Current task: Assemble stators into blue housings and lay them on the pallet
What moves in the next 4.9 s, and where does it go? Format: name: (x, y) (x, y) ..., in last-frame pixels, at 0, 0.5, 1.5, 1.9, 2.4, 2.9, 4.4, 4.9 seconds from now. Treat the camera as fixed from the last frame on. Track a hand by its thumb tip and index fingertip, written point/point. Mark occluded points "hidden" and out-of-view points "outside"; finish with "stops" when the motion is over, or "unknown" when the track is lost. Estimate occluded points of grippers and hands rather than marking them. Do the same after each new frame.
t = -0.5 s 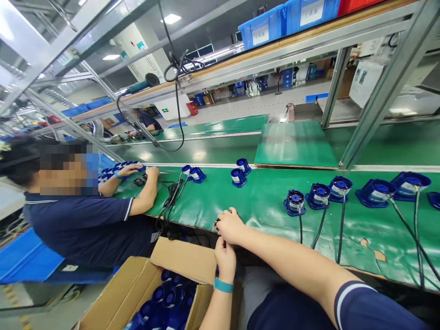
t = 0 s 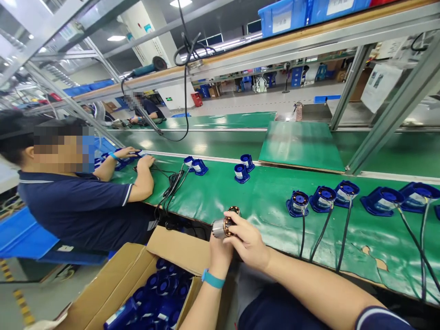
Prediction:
copper-wound stator with cord: (222, 228) (242, 221) (270, 210) (276, 195) (259, 201) (258, 203) (262, 211) (263, 201)
copper-wound stator with cord: (234, 211) (219, 199) (219, 205) stops
blue plastic housing: (241, 173) (241, 173) (245, 177) (257, 206) (258, 208) (259, 209) (261, 216) (260, 205)

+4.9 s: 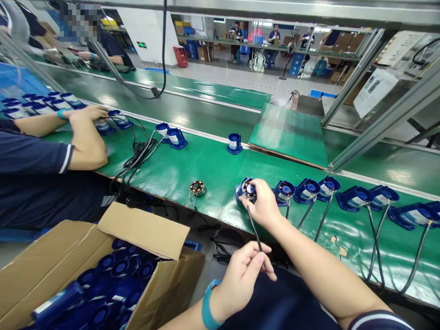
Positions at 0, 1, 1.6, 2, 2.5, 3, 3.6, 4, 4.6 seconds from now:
copper-wound stator with cord: (249, 190) (258, 190) stops
copper-wound stator with cord: (197, 188) (197, 188) (197, 189) (185, 196) (211, 185) (212, 192) (206, 193) (210, 184) (215, 185)
blue plastic housing: (245, 193) (256, 195) stops
blue plastic housing: (234, 143) (234, 143) (223, 157) (214, 193) (217, 199) (211, 200) (205, 197) (210, 187) (213, 190)
left hand: (262, 253)/(268, 254) (204, 192)/(182, 182) (198, 187)/(186, 181) (187, 189)/(184, 189) (219, 193)/(220, 180) (217, 200)/(211, 179) (213, 236)/(213, 235) (199, 233)/(200, 230) (213, 242)/(212, 238)
right hand: (242, 200)/(246, 188) (253, 177)/(248, 168) (222, 159)/(216, 153) (217, 197)/(210, 173) (213, 208)/(215, 175) (214, 207)/(214, 183) (205, 205)/(205, 190) (208, 197)/(210, 185) (215, 197)/(217, 186)

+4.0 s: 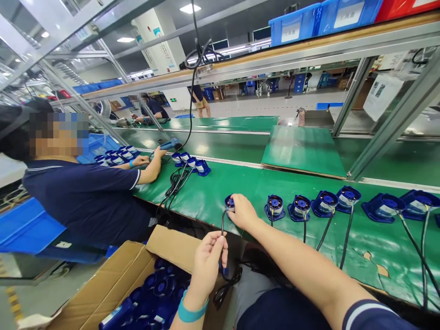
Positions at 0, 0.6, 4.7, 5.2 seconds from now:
left hand: (225, 240)/(226, 239) (236, 249)/(236, 248) unknown

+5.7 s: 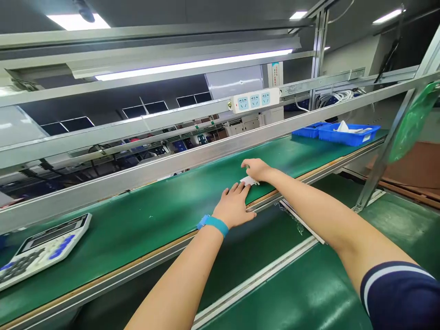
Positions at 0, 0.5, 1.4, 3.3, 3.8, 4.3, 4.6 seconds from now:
white pen: (253, 180) (257, 159) (257, 161) hidden hidden hidden hidden
right hand: (249, 170)/(242, 166) (244, 163)/(248, 168) (246, 168)/(249, 175) unknown

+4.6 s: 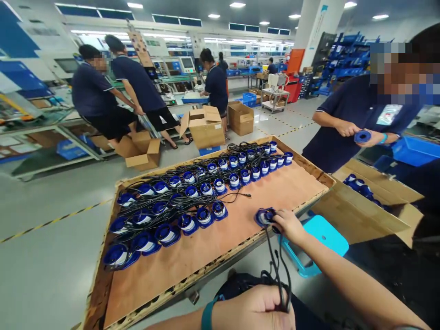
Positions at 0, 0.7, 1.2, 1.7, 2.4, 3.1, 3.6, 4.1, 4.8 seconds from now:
blue housing with stator and cord: (264, 217) (231, 208) stops
blue housing with stator and cord: (275, 223) (243, 195) (243, 196) (248, 197) stops
left hand: (297, 320)/outside (277, 184)/(281, 189) (277, 178)/(283, 183) (263, 170)/(269, 171) (243, 163)/(249, 177) (252, 189)/(241, 182) (256, 190)/(245, 181) (253, 191)/(245, 178) (249, 192)/(240, 177)
right hand: (271, 222)/(272, 222) (242, 191)/(235, 189) (251, 191)/(246, 180) (284, 196)/(269, 204) (292, 179)/(294, 183) (253, 165)/(253, 165) (245, 174)/(237, 171) (247, 177)/(241, 177) (238, 177)/(233, 176)

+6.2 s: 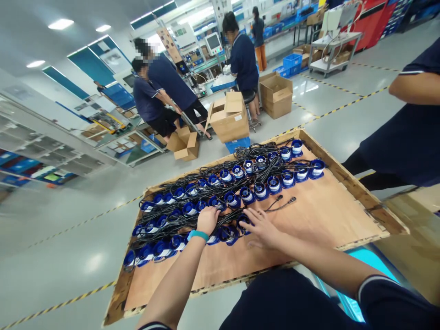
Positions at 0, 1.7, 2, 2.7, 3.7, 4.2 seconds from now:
blue plastic housing: hidden hidden hidden outside hidden (366, 225)

